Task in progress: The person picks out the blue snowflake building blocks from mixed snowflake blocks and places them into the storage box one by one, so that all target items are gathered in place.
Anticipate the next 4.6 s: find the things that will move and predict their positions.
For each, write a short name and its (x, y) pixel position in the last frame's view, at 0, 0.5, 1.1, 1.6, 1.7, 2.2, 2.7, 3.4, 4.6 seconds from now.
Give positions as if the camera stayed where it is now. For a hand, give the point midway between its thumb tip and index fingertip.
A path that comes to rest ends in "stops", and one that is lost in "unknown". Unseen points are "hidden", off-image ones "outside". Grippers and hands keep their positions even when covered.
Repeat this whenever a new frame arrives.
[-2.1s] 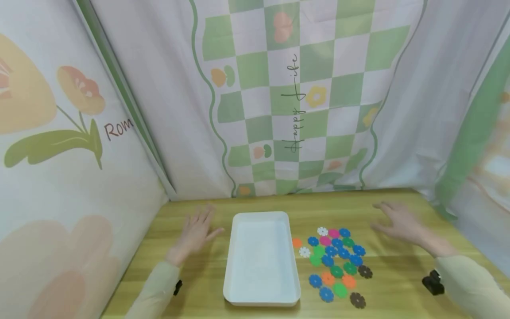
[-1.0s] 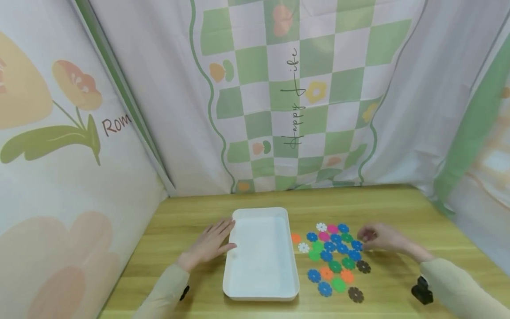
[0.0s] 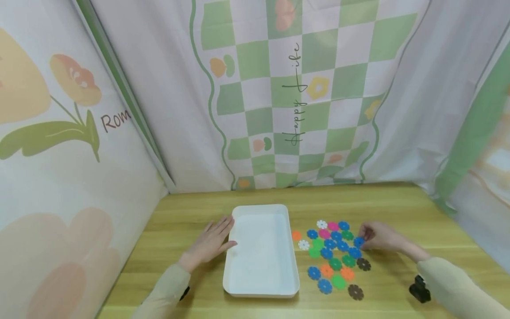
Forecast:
blue snowflake block: (359, 242) (360, 241) (344, 234) (314, 232) (310, 232) (282, 243) (256, 263) (245, 275) (244, 279)
right hand: (371, 244) (373, 240) (356, 231) (327, 228) (322, 229) (295, 239) (269, 257) (257, 269) (286, 244)

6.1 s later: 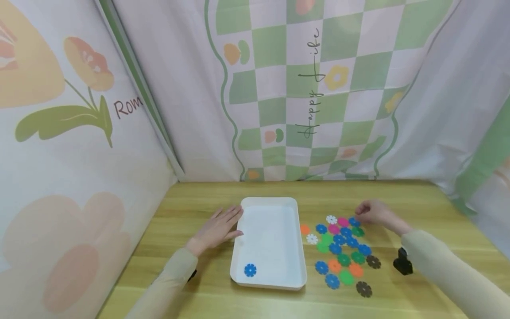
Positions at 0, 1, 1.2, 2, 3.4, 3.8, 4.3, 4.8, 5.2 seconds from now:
blue snowflake block: (354, 222) (354, 221) (356, 220) (343, 218) (269, 241) (260, 248) (253, 255) stops
right hand: (368, 217) (366, 221) (367, 221) (357, 216) (282, 236) (273, 244) (265, 250) stops

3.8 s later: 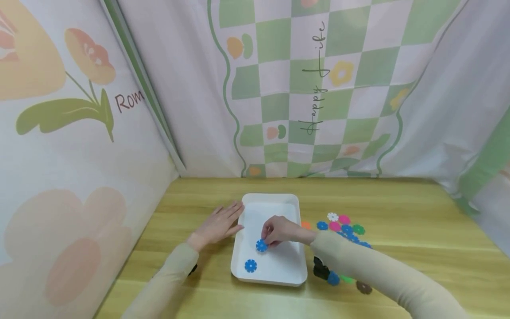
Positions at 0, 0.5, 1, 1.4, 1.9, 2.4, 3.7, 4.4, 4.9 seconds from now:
blue snowflake block: (261, 245) (254, 252) stops
right hand: (274, 241) (266, 247) (264, 248) (265, 248) (283, 231) (323, 218) (378, 244) (379, 245) (375, 233)

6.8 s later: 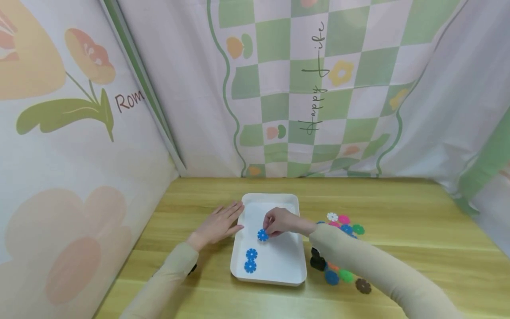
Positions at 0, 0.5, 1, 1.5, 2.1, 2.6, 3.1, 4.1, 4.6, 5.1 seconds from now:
blue snowflake block: (263, 235) (255, 241) stops
blue snowflake block: (352, 239) (352, 239) (352, 239) (352, 239) (352, 239) (352, 239) (352, 239) (351, 238) (349, 236) (331, 226)
right hand: (276, 231) (268, 237) (265, 237) (267, 235) (290, 219) (325, 221) (359, 232) (364, 240) (366, 236) (345, 223)

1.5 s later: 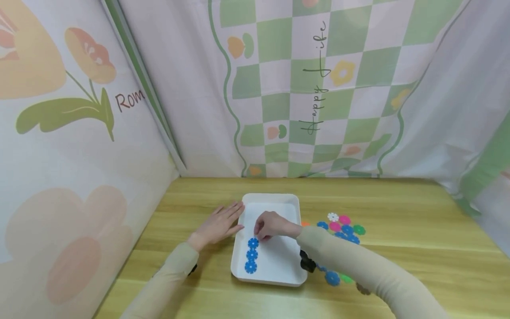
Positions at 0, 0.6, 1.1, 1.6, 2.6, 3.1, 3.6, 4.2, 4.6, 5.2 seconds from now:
blue snowflake block: (354, 239) (354, 239) (354, 239) (354, 239) (352, 239) (350, 236) (332, 227) (294, 217) (274, 221) (260, 227)
right hand: (267, 236) (290, 220) (326, 221) (360, 232) (365, 240) (366, 237) (345, 224) (307, 215) (289, 218) (274, 223)

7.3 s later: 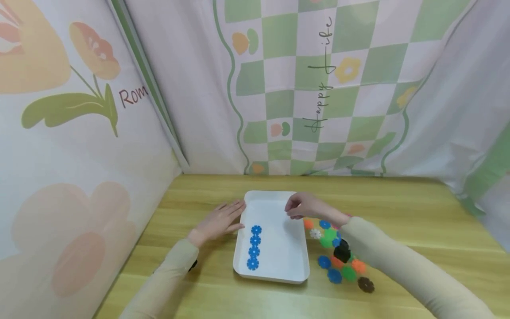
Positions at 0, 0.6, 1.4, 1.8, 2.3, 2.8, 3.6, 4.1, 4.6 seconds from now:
blue snowflake block: (350, 228) (350, 228) (350, 228) (349, 227) (350, 228) (347, 223) (296, 207) (271, 214) (262, 218)
right hand: (297, 213) (346, 218) (364, 228) (363, 230) (364, 229) (360, 221) (309, 205) (285, 212) (275, 214)

